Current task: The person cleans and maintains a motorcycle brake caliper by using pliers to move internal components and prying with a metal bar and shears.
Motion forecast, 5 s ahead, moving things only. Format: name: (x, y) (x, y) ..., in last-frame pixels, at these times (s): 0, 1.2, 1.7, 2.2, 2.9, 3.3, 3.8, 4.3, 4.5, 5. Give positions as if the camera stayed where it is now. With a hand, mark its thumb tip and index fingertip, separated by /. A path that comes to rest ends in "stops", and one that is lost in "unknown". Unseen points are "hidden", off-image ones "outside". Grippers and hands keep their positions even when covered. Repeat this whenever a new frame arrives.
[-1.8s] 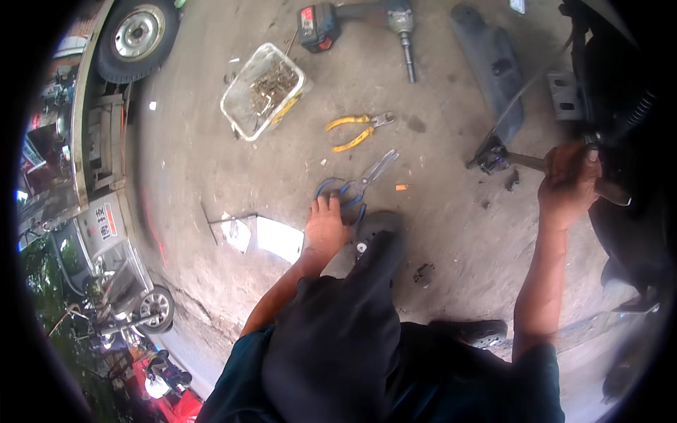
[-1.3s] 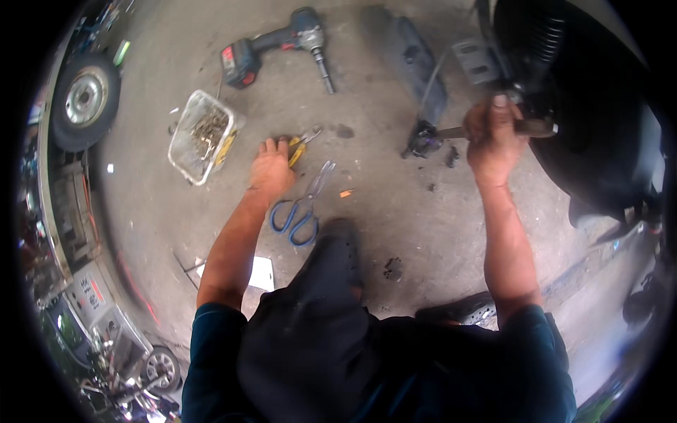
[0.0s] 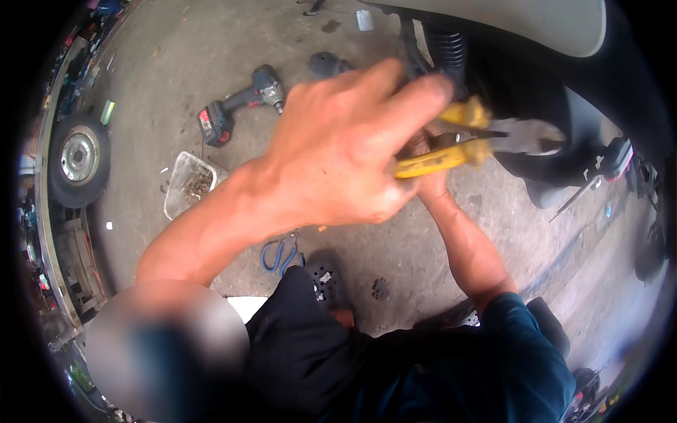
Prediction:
yellow-handled pliers: (478, 139) (494, 135) (478, 112) (303, 195) (297, 216) stops
flat metal pry bar: (442, 142) (457, 140) (442, 144) (425, 149) (400, 229) (371, 263) (359, 266) (346, 111) (321, 114) (319, 180)
black and purple brake caliper: (380, 168) (380, 168) (380, 168) (380, 168) (378, 169) (369, 180) (379, 185) (381, 187) (384, 186) (394, 186)
left hand: (394, 160)/(436, 98) (425, 153)/(456, 100) (389, 155)/(417, 110) (295, 216)/(290, 181) (391, 233)/(400, 220) (374, 280)/(377, 269) (366, 293)/(366, 274) (365, 86)/(361, 94) (317, 62)/(320, 72) (352, 189)/(339, 161)
right hand: (402, 125)/(402, 129) (403, 121)/(405, 130) (406, 137)/(405, 132) (410, 120)/(412, 144) (402, 160)/(403, 152) (375, 160)/(361, 163) (388, 174)/(371, 164) (382, 174)/(369, 165) (391, 169)/(373, 164) (419, 150)/(388, 166)

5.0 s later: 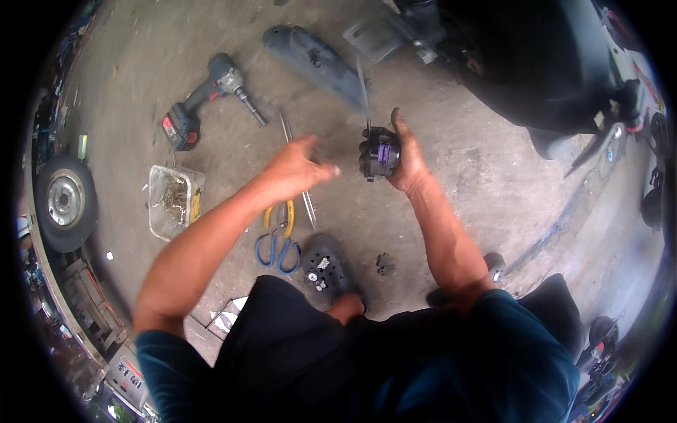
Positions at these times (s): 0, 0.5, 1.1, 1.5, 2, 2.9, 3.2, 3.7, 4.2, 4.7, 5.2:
black and purple brake caliper: (380, 154) (434, 134) (459, 114) (458, 94) (462, 94) (480, 104) (482, 106) (473, 102) (468, 96) (460, 97) (453, 95)
left hand: (333, 167)/(315, 138) (441, 137)/(427, 134) (445, 92)/(443, 89) (438, 65)/(443, 71) (436, 70)/(441, 71) (415, 71)/(399, 59) (389, 9)/outside (402, 14)/(395, 3) (385, 10)/(387, 8) (442, 92)/(422, 68) (456, 103)/(437, 76)
right hand: (401, 110)/(369, 134) (456, 111)/(429, 120) (471, 113)/(462, 107) (461, 88)/(441, 78) (472, 90)/(453, 75) (480, 89)/(464, 69) (481, 91)/(466, 71) (470, 86)/(460, 69) (462, 89)/(449, 69) (458, 84)/(445, 75) (455, 87)/(437, 83)

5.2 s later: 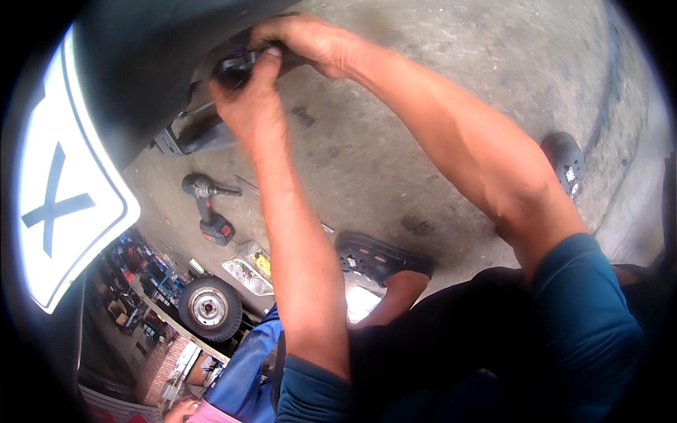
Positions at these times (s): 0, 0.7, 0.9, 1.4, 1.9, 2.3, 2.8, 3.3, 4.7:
blue-handled shears: (330, 259) (330, 259) (330, 259) (330, 259) (330, 259) (330, 259) (330, 259) (330, 259) (329, 223)
black and purple brake caliper: (243, 65) (270, 57) (273, 62) (270, 68) (259, 70) (250, 63) (238, 56) (292, 128) (294, 144)
left hand: (271, 49)/(238, 52) (307, 51)/(250, 50) (310, 68)/(255, 55) (306, 76)/(258, 63) (304, 58)/(245, 58) (272, 47)/(235, 46) (255, 38)/(229, 37) (316, 149)/(267, 112) (337, 240)/(320, 237)
right hand: (252, 39)/(248, 54) (278, 38)/(275, 41) (280, 41)/(276, 53) (267, 61)/(255, 55) (261, 47)/(259, 39) (262, 22)/(243, 30) (253, 24)/(236, 36) (268, 83)/(265, 117) (261, 131)/(270, 133)

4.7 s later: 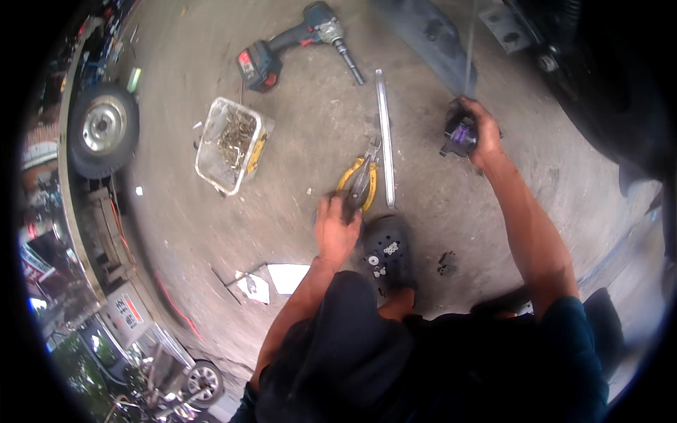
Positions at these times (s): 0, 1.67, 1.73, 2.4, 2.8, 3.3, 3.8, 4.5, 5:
blue-handled shears: (357, 192) (357, 221) (370, 226) (406, 214) (405, 206) (413, 197) (410, 190) (414, 200) (418, 204)
left hand: (359, 213)/(346, 195) (348, 245)/(347, 225) (360, 247)/(360, 226) (406, 225)/(409, 226) (402, 215)/(406, 224) (415, 203)/(408, 219) (414, 193)/(409, 210) (416, 203)/(411, 219) (422, 207)/(415, 222)
right hand: (464, 99)/(455, 103) (468, 104)/(452, 106) (468, 104)/(452, 106) (461, 106)/(446, 106) (459, 113)/(446, 107) (461, 114)/(448, 106) (456, 114)/(443, 107) (453, 112)/(442, 107) (457, 114)/(448, 109)

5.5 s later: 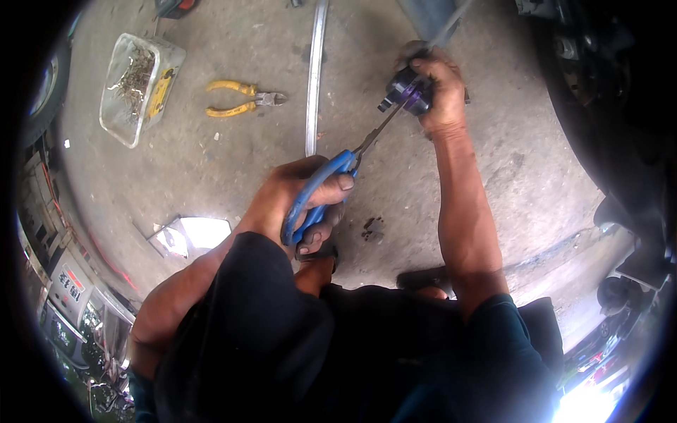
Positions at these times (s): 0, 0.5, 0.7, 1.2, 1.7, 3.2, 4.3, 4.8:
blue-handled shears: (351, 159) (361, 167) (358, 170) (351, 169) (345, 160) (353, 175) (345, 179) (351, 167)
left hand: (350, 181)/(346, 185) (372, 199)/(352, 208) (369, 214)/(352, 220) (363, 205)/(354, 209) (355, 209)/(342, 215) (353, 216)/(340, 214) (337, 221)/(327, 214) (354, 216)/(340, 221)
right hand: (419, 59)/(404, 51) (426, 56)/(413, 56) (416, 55)/(405, 56) (401, 57)/(395, 59) (403, 52)/(399, 55) (435, 56)/(420, 60) (419, 56)/(407, 57) (428, 47)/(413, 55)

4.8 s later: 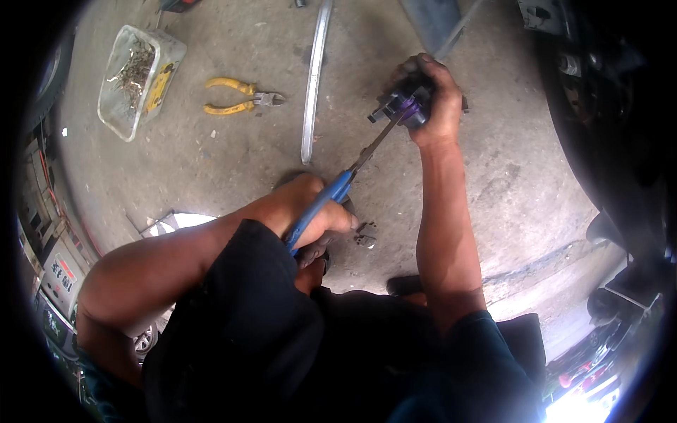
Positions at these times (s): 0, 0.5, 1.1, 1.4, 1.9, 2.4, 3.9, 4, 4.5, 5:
blue-handled shears: (348, 174) (350, 162) (344, 194) (259, 145) (250, 160) hidden hidden hidden hidden hidden
black and purple brake caliper: (406, 100) (412, 94) (415, 90) (412, 90) (450, 121) (487, 123) (546, 106) stops
left hand: (348, 222)/(335, 226) (350, 202)/(335, 211) (340, 219)/(337, 199) (258, 167)/(246, 142) (419, 152)/(430, 71) (488, 162)/(497, 101) (556, 118)/(552, 85) (556, 117)/(551, 85) (558, 116)/(548, 87) (562, 115)/(552, 94)
right hand: (430, 59)/(415, 65) (429, 56)/(418, 59) (439, 55)/(427, 55) (430, 54)/(420, 55) (488, 86)/(447, 82) (513, 101)/(478, 90) (559, 134)/(546, 104) (562, 135)/(548, 105) (562, 129)/(551, 105) (562, 123)/(551, 103)

